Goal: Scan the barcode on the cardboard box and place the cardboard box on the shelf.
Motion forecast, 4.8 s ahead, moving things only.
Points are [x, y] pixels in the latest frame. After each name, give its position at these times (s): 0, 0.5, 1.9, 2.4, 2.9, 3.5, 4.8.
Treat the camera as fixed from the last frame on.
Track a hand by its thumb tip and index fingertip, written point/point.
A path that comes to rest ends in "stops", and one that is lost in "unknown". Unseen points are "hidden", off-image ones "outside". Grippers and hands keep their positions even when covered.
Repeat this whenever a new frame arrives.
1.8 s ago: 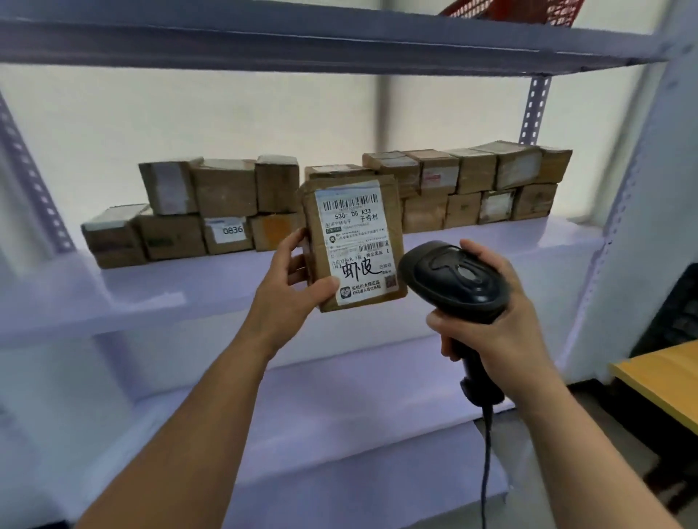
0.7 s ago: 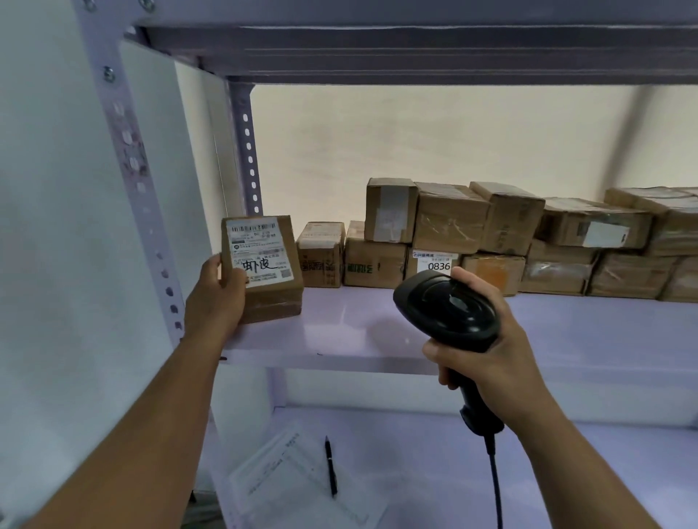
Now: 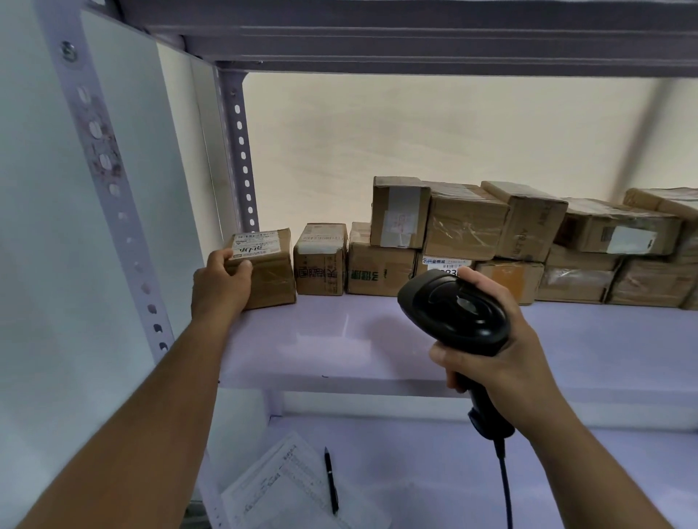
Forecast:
black handheld barcode scanner: [458, 319] [451, 321] outside hidden hidden hidden hidden
cardboard box with white label marked 虾皮: [263, 267] [267, 262] [329, 299] hidden hidden hidden hidden
left hand: [242, 259]/[229, 248] [257, 247]/[245, 241] [582, 426]/[549, 376] outside unknown
right hand: [433, 358]/[455, 272] [425, 362]/[444, 276] outside unknown

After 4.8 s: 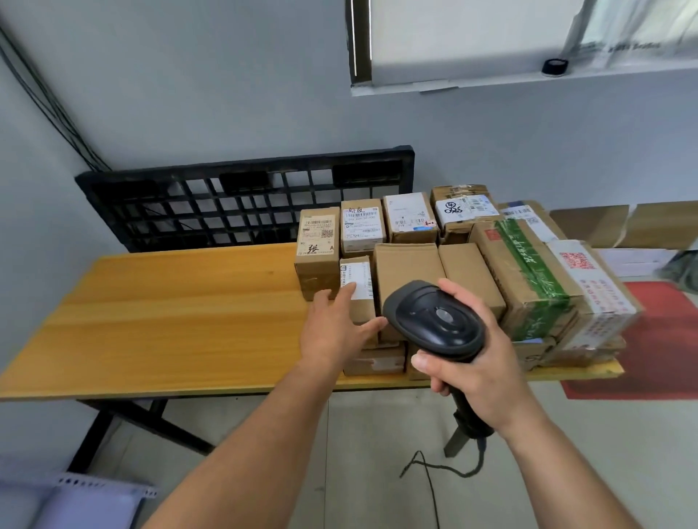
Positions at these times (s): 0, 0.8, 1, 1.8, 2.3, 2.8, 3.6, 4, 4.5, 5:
black handheld barcode scanner: [438, 326] [329, 321] [297, 325] [253, 354] [138, 407] outside hidden hidden hidden hidden
small cardboard box with yellow tape: [358, 288] [249, 300] [216, 297] [180, 302] [110, 320] outside hidden hidden hidden hidden
left hand: [380, 314]/[350, 278] [214, 305]/[217, 281] [178, 303]/[185, 279] [131, 309]/[139, 287] [42, 343]/[41, 303] outside unknown
right hand: [416, 364]/[435, 282] [305, 367]/[326, 273] [274, 373]/[286, 277] [228, 406]/[243, 303] [103, 470]/[144, 344] outside unknown

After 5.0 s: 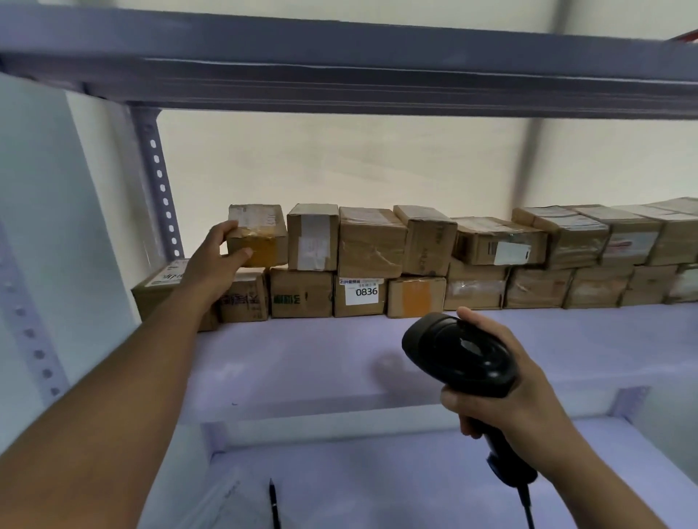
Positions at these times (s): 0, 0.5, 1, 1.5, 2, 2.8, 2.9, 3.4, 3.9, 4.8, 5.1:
black handheld barcode scanner: [464, 359] [469, 355] [572, 408] outside hidden hidden hidden hidden hidden hidden hidden
small cardboard box with yellow tape: [257, 233] [258, 248] [259, 249] [259, 249] hidden hidden hidden hidden hidden hidden hidden
left hand: [247, 245]/[236, 219] [249, 260]/[235, 225] [346, 320]/[321, 278] outside/[694, 495] unknown
right hand: [446, 407]/[455, 320] [451, 400]/[460, 317] [542, 455]/[566, 358] outside unknown

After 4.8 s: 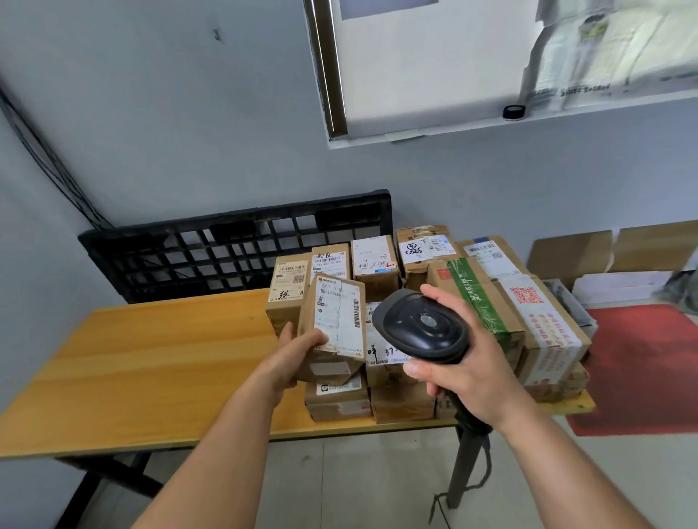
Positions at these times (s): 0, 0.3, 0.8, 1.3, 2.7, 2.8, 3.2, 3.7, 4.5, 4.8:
black handheld barcode scanner: [424, 330] [400, 332] [325, 320] [268, 335] outside outside outside hidden hidden hidden
cardboard box with white label and tilted sticker: [333, 326] [324, 330] [260, 305] [228, 307] [38, 487] [10, 526] outside hidden hidden hidden
left hand: [328, 339]/[298, 324] [325, 376]/[289, 324] [274, 354]/[209, 300] [236, 358]/[180, 302] outside outside outside unknown
right hand: [406, 371]/[419, 291] [382, 370]/[393, 291] [301, 359]/[313, 274] [242, 378]/[263, 293] outside/[114, 503] outside outside unknown

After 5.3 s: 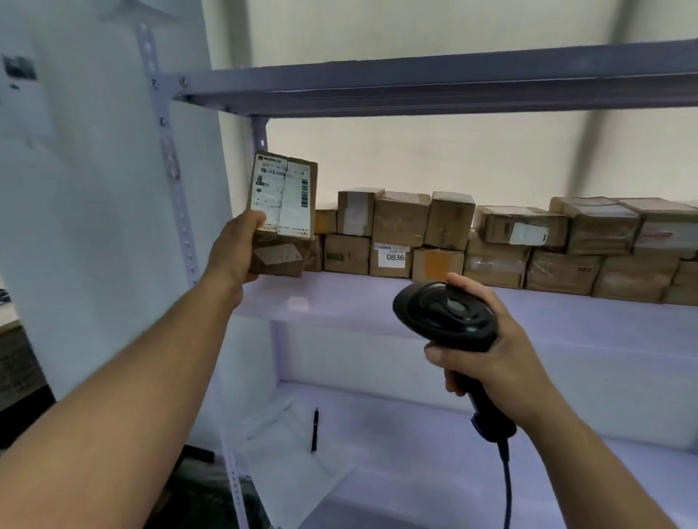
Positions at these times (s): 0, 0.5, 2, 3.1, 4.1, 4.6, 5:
black handheld barcode scanner: [449, 322] [343, 258] [340, 266] [332, 274] [586, 451] outside hidden
cardboard box with white label marked 虾皮: [278, 270] [278, 270] [260, 247] [259, 246] [306, 267] hidden hidden
cardboard box with white label and tilted sticker: [280, 209] [274, 187] [296, 209] [296, 209] [296, 209] hidden hidden
left hand: [258, 212]/[268, 214] [246, 171]/[256, 183] [285, 239]/[253, 220] [285, 245]/[258, 219] [493, 408]/[470, 357] outside outside
right hand: [428, 356]/[443, 276] [331, 287]/[340, 231] [328, 292]/[339, 238] [321, 299]/[330, 248] [547, 483]/[594, 401] outside unknown

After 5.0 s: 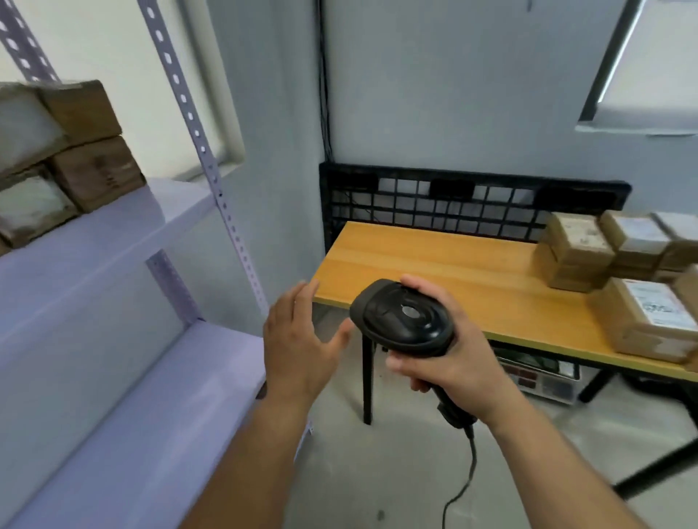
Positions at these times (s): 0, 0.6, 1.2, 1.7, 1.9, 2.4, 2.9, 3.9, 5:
black handheld barcode scanner: [406, 323] [529, 255] [656, 227] [642, 225] [629, 222] [618, 239] [629, 237] outside [512, 196]
cardboard box with beige label marked 张: [578, 242] [578, 242] [578, 242] [578, 242] [574, 237] [571, 248] [577, 237] [555, 236] [321, 176]
left hand: [349, 319]/[315, 284] [471, 254]/[446, 235] [565, 229]/[542, 214] [563, 222]/[544, 216] [572, 227]/[552, 216] [590, 249]/[545, 241] [608, 249]/[548, 227] [605, 269]/[515, 229] [359, 214]/[264, 198]
right hand: [387, 368]/[397, 283] [507, 283]/[531, 225] [632, 249]/[655, 201] [620, 242]/[643, 205] [610, 239]/[632, 204] [600, 252]/[620, 223] [611, 256]/[632, 214] outside [513, 241]/[489, 153]

